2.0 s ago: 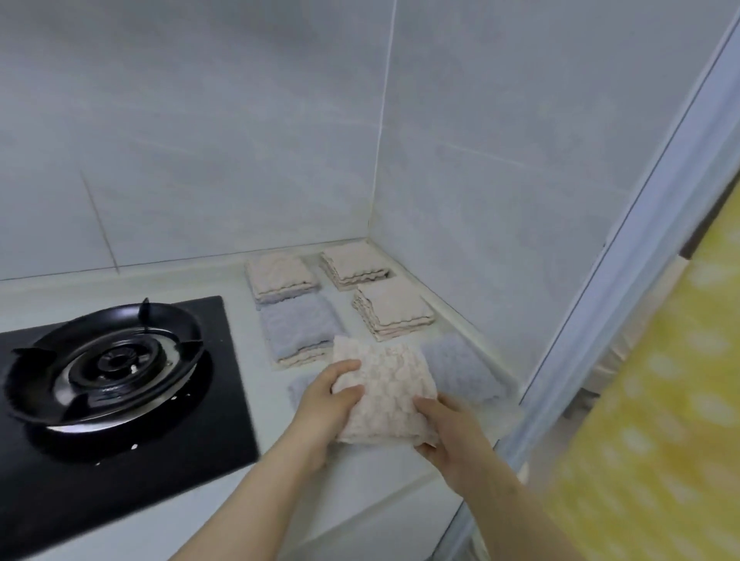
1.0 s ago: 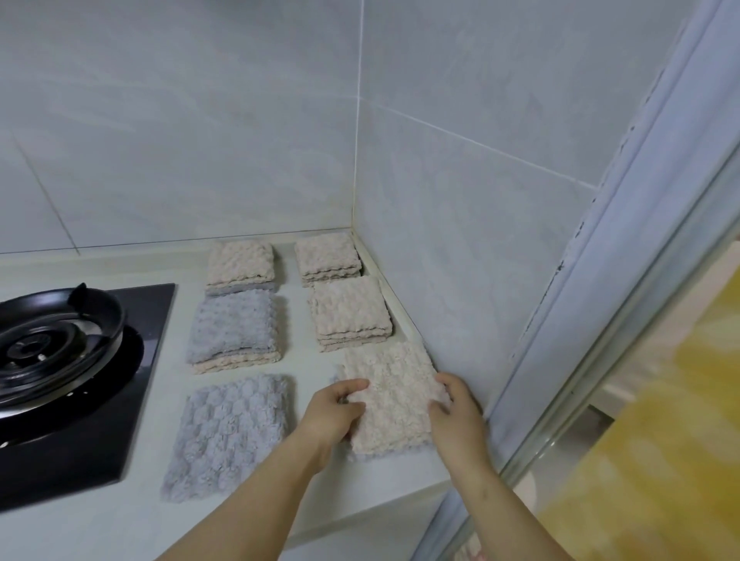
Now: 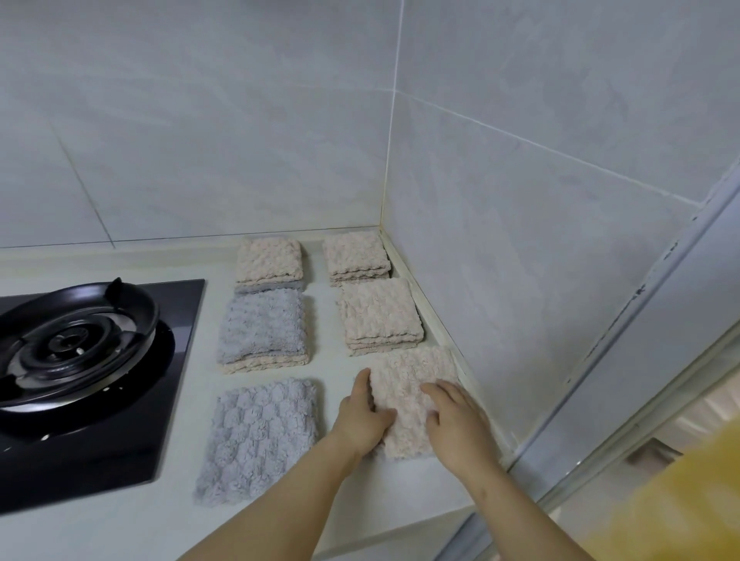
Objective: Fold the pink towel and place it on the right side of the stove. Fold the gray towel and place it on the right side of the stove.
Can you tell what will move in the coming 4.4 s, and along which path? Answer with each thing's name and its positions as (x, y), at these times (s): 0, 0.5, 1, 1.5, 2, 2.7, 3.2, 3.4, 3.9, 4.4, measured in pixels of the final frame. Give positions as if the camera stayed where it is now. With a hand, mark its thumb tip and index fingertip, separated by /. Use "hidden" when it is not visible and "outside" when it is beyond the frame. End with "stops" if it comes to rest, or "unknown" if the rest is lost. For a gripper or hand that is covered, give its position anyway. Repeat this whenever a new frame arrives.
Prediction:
left hand: (398, 411)/(385, 370) (292, 408)/(290, 378) outside unknown
right hand: (432, 406)/(420, 377) (342, 413)/(331, 394) outside unknown

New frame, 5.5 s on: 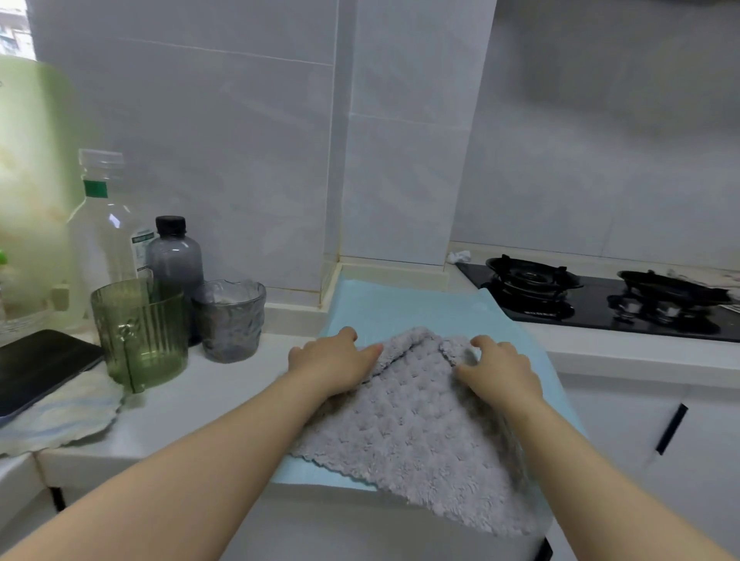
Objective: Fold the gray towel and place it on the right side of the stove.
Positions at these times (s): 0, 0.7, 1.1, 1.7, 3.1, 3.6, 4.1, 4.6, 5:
gray towel: (416, 422) (411, 385) (414, 379) (418, 380) (429, 426) (421, 387) (414, 392) (414, 383) (411, 378)
left hand: (378, 341)/(354, 334) (338, 305)/(356, 299) (392, 348)/(399, 341) (343, 412)/(339, 411) (325, 383)/(327, 381) (343, 328)/(348, 333) (345, 337)/(343, 339) (347, 319)/(352, 305) (337, 329)/(344, 324)
right hand: (460, 363)/(473, 341) (490, 315)/(484, 295) (461, 354)/(451, 346) (521, 439)/(507, 443) (552, 430)/(551, 438) (503, 348)/(504, 357) (491, 362)/(491, 363) (494, 349)/(497, 356) (489, 340)/(482, 316)

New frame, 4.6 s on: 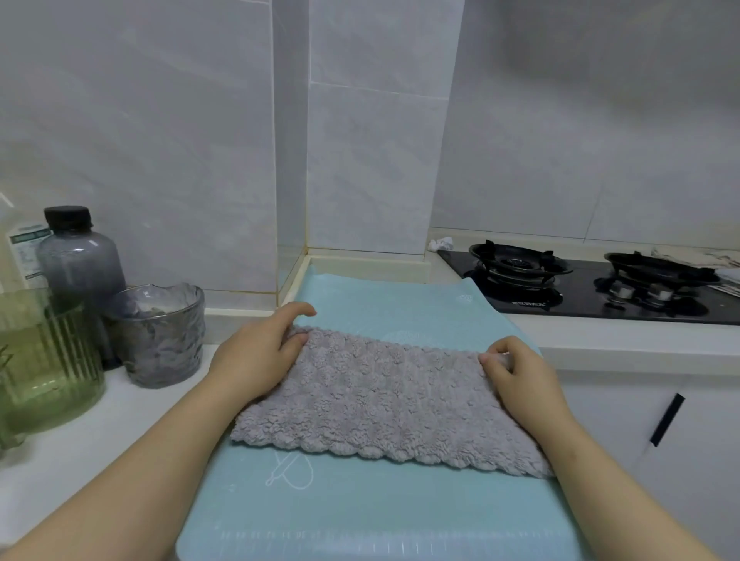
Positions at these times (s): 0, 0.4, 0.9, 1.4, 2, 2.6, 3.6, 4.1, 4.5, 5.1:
gray towel: (391, 397) (388, 389) (390, 384) (381, 380) (378, 379) (345, 371) (338, 379) (335, 374) (329, 403) (472, 378)
left hand: (307, 325)/(314, 308) (299, 337)/(308, 330) (383, 392)/(394, 363) (435, 403)/(430, 368) (317, 368)/(325, 340) (284, 332)/(305, 330) (310, 368)/(314, 345) (315, 366)/(301, 343) (312, 370)/(289, 351) (469, 295)/(469, 328)
right hand: (483, 352)/(486, 361) (476, 341)/(467, 313) (483, 381)/(520, 389) (502, 387)/(521, 397) (464, 341)/(463, 354) (268, 383)/(284, 379) (346, 368)/(351, 348) (361, 368)/(387, 355) (360, 369)/(388, 384) (544, 296)/(526, 296)

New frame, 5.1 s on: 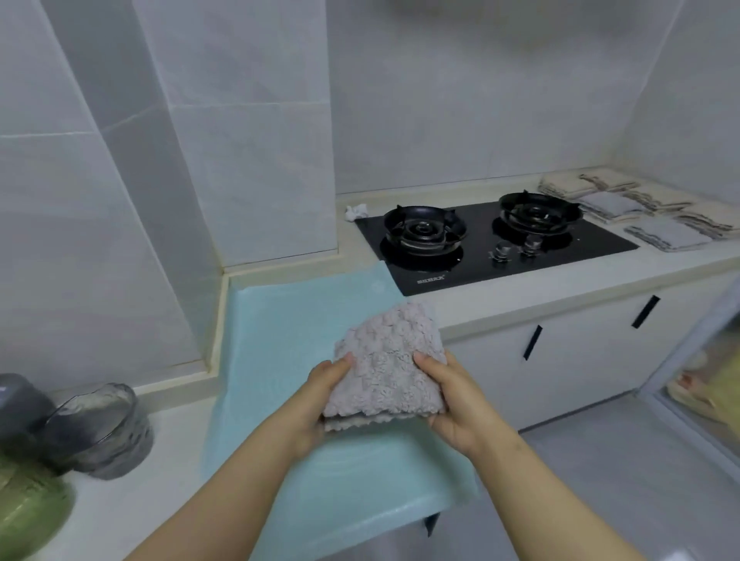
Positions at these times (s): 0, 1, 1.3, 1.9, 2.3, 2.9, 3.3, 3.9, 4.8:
gray towel: (386, 367) (651, 271) (657, 238) (644, 241) (635, 250) (628, 250) stops
pink-topped towel stack: (569, 185) (569, 185) (569, 185) (569, 185) (569, 185) (569, 185) (569, 185) (571, 185) (586, 182)
left hand: (358, 358)/(366, 369) (668, 246)/(665, 243) (665, 216)/(667, 208) (668, 224)/(662, 215) (666, 232)/(654, 221) (640, 177)/(636, 175) (610, 171)/(603, 169) (563, 186)/(549, 185) (583, 185)/(566, 184)
right hand: (410, 354)/(402, 343) (710, 254)/(715, 241) (707, 218)/(707, 209) (696, 217)/(688, 208) (690, 229)/(681, 222) (666, 187)/(659, 183) (645, 176)/(638, 173) (613, 176)/(605, 173) (629, 179)/(622, 178)

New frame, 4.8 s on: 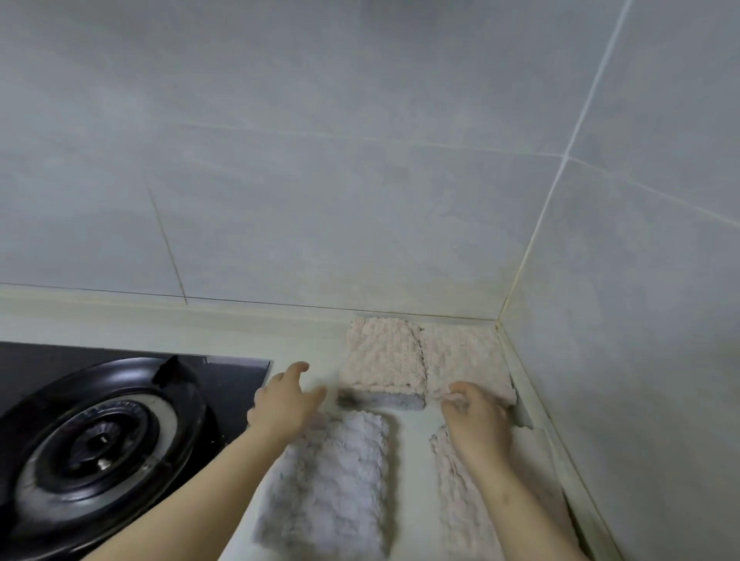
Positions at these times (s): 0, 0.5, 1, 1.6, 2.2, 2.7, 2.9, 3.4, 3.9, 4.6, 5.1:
gray-topped towel stack: (330, 484) (353, 483) (395, 487) (388, 501) (388, 501) (388, 501) (388, 501) (388, 501) (392, 492) (391, 445) (392, 442)
pink towel stack: (497, 492) (502, 497) (506, 499) (515, 512) (515, 512) (515, 512) (515, 512) (515, 512) (515, 504) (501, 455) (500, 454)
left hand: (321, 382)/(305, 362) (342, 482)/(310, 435) (384, 481)/(356, 433) (305, 554)/(255, 460) outside outside outside outside outside outside/(435, 526) (434, 531)/(417, 475)
right hand: (447, 404)/(447, 387) (481, 471)/(476, 451) (513, 501)/(504, 476) outside/(469, 551) outside outside outside outside outside outside/(481, 530) (485, 542)/(486, 486)

